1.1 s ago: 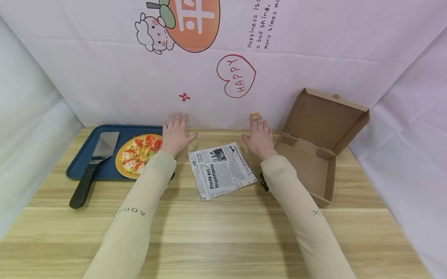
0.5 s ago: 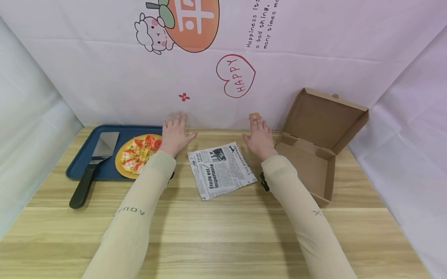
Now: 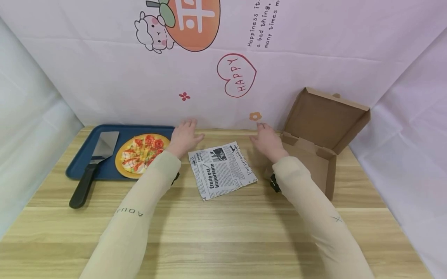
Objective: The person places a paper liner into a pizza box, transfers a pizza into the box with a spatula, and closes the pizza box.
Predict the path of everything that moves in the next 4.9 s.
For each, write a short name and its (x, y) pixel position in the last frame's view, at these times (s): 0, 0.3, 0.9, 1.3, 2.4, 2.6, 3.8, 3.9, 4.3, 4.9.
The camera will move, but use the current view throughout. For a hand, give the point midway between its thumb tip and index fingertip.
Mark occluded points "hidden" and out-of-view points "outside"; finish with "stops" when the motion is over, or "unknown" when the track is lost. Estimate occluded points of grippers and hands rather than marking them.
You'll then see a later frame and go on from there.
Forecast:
left hand: (204, 127) (209, 132) (208, 141) (206, 144) (206, 148) (205, 149) (206, 152) stops
right hand: (259, 129) (268, 131) (283, 135) (296, 139) (326, 152) (327, 153) (335, 170) (335, 171) (337, 174) (338, 174)

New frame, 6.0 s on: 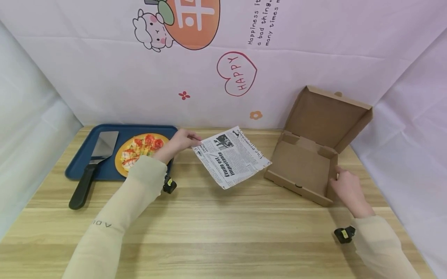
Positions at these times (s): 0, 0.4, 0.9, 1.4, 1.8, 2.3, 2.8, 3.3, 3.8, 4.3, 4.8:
newspaper-print paper liner: (231, 157) (239, 151) (247, 146) (256, 147) (262, 147) (269, 148) (275, 148) (279, 151) (284, 153) (291, 154) (297, 157)
left hand: (206, 142) (211, 142) (219, 140) (231, 141) (239, 142) (247, 143) (254, 142) (261, 146) (267, 148) (273, 151) (279, 152)

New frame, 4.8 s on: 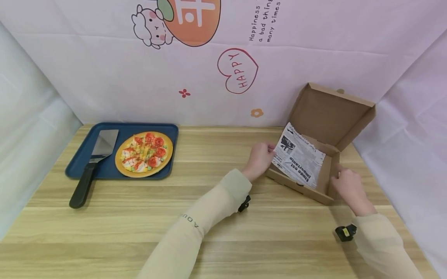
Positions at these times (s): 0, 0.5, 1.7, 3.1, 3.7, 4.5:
newspaper-print paper liner: (298, 156) (304, 161) (305, 165) stops
left hand: (280, 151) (286, 155) (287, 162) (238, 165) (221, 165) (193, 155)

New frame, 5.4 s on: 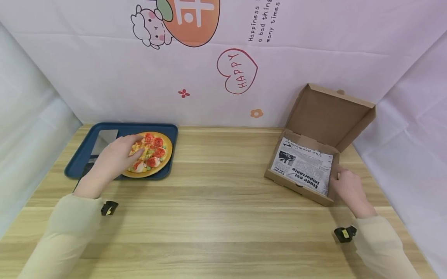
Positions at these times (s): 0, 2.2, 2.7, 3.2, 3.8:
black-handled metal spatula: (92, 164) hidden hidden (86, 164) (76, 166)

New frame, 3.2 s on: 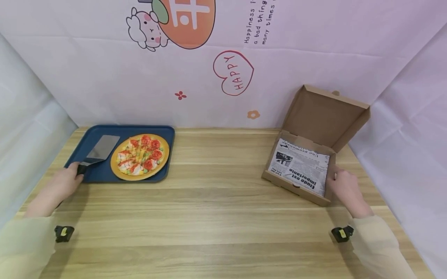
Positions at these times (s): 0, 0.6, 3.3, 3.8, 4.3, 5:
black-handled metal spatula: (82, 167) (71, 169) hidden (67, 181) (74, 179) (87, 175)
left hand: (83, 170) (68, 181) unknown

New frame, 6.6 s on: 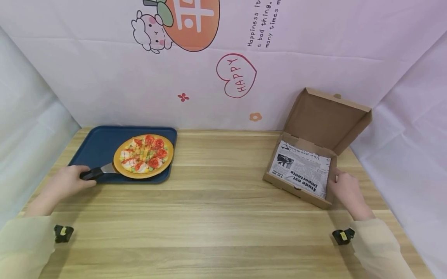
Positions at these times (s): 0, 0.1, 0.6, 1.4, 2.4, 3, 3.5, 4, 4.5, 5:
black-handled metal spatula: (99, 172) (99, 172) (106, 170) (126, 169) (150, 169) (167, 169) (177, 170) (187, 170) (195, 170) (203, 166)
round tomato-topped pizza: (143, 157) (143, 156) (152, 154) (171, 155) (194, 155) (210, 157) (219, 160) (228, 160) (237, 159) (245, 156)
left hand: (99, 181) (99, 181) (106, 180) (124, 177) (149, 176) (165, 178) (175, 179) (185, 178) (193, 177) (202, 174)

